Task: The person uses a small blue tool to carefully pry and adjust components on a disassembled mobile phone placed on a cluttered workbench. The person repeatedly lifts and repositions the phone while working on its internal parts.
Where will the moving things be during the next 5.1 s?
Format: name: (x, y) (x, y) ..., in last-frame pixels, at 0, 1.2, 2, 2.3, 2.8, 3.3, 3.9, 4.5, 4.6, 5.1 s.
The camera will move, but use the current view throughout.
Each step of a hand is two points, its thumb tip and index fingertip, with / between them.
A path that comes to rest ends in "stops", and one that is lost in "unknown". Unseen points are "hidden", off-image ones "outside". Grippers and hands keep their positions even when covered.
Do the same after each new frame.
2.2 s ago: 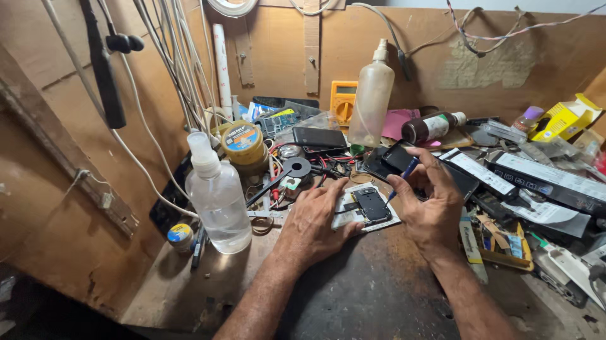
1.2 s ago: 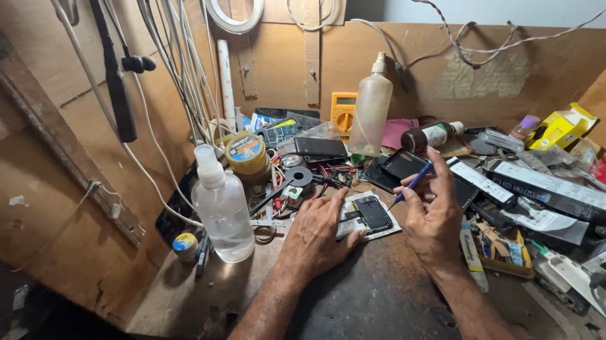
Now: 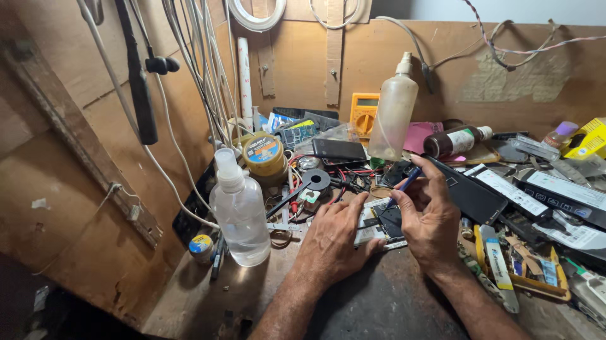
right hand: (393, 192)/(414, 157) (389, 197)/(414, 157) (383, 198)/(403, 156) (380, 194)/(399, 157) (384, 192)/(400, 154) (388, 187)/(395, 168) (395, 184)/(404, 153) (394, 181)/(403, 153) (398, 184)/(406, 155) (386, 191)/(402, 155)

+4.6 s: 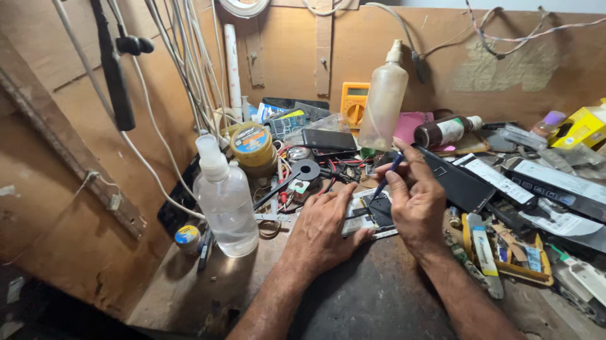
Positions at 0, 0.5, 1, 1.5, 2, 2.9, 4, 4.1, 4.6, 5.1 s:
small blue screwdriver: (386, 178) (384, 178) (420, 175) (416, 177) (408, 178) (406, 176) (409, 174) (409, 176) stops
right hand: (385, 173)/(392, 143) (374, 180)/(389, 143) (413, 177)/(441, 143) (410, 179)/(435, 144) (398, 181)/(418, 148) (395, 186)/(414, 146) (400, 178)/(418, 142) (404, 180)/(420, 143) (394, 181)/(413, 148) (402, 173)/(417, 144)

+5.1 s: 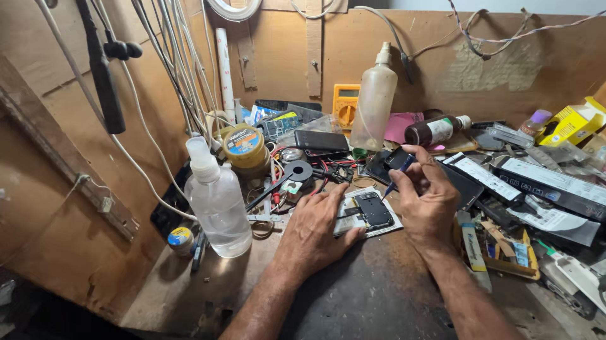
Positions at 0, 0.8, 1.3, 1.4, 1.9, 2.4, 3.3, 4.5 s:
small blue screwdriver: (398, 177) (400, 175) (399, 175) (399, 178) (401, 178) (399, 176) (395, 181) (417, 192)
right hand: (392, 171)/(406, 142) (395, 171)/(407, 141) (388, 177)/(403, 147) (391, 171)/(404, 146) (400, 172)/(408, 144) (386, 181)/(408, 143) (385, 188)/(408, 148) (411, 195)/(436, 159)

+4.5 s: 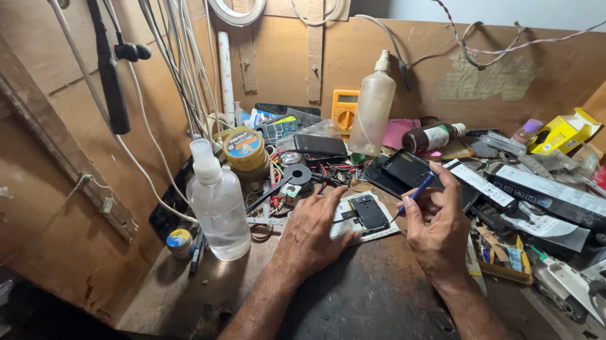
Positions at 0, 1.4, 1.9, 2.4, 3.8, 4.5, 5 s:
right hand: (409, 198)/(433, 163) (387, 203)/(409, 164) (392, 205)/(414, 165) (390, 203)/(412, 164) (401, 189)/(415, 159) (403, 190)/(418, 161) (396, 195)/(417, 160)

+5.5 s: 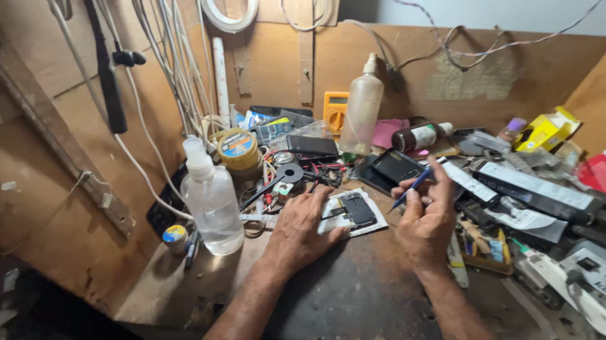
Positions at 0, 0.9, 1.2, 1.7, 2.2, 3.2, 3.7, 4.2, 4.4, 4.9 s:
small blue screwdriver: (411, 189) (407, 188) (407, 191) (406, 193) (406, 193) (407, 193) (406, 194) (406, 193) (407, 193) (380, 190)
disassembled mobile phone: (338, 214) (329, 217) (327, 211) (337, 201) (335, 202) (330, 201) (332, 200) (328, 193) (314, 185) (313, 208)
left hand: (346, 231)/(330, 187) (336, 230)/(311, 201) (329, 207)/(322, 187) (320, 200)/(346, 190) (322, 208)/(342, 191) (316, 203)/(327, 198) (318, 202)/(327, 199) (317, 196)/(330, 191) (310, 191)/(311, 166) (306, 201)/(307, 201)
right hand: (412, 189)/(431, 158) (404, 192)/(421, 161) (406, 192)/(424, 161) (406, 192)/(426, 161) (406, 192)/(426, 160) (407, 192)/(428, 161) (407, 193)/(428, 161) (407, 194)/(428, 162) (408, 192)/(430, 162) (369, 198)/(382, 182)

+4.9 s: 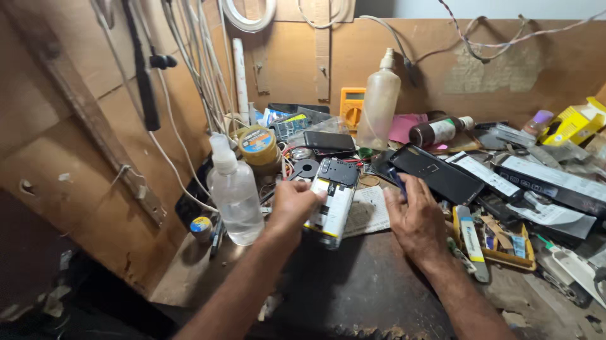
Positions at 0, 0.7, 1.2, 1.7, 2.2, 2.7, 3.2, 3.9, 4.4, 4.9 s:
small blue screwdriver: (399, 183) (379, 180) (392, 181) (417, 181) (422, 181) (421, 181) (423, 170) (426, 167) (412, 167) (384, 161)
disassembled mobile phone: (331, 201) (331, 214) (333, 215) (332, 214) (330, 215) (338, 208) (343, 207) stops
left hand: (324, 194)/(326, 194) (325, 206)/(323, 206) (326, 208)/(317, 206) (327, 205)/(322, 203) (328, 200)/(324, 193) (359, 224)/(326, 181) (355, 225)/(331, 186) (355, 225)/(328, 176) stops
right hand: (387, 191)/(400, 175) (357, 198)/(388, 184) (375, 196)/(404, 185) (399, 179)/(423, 177) (405, 177)/(428, 176) (407, 178)/(425, 175) (420, 176)/(426, 167) (415, 166)/(419, 166) (415, 158)/(427, 152) (382, 157)/(399, 136)

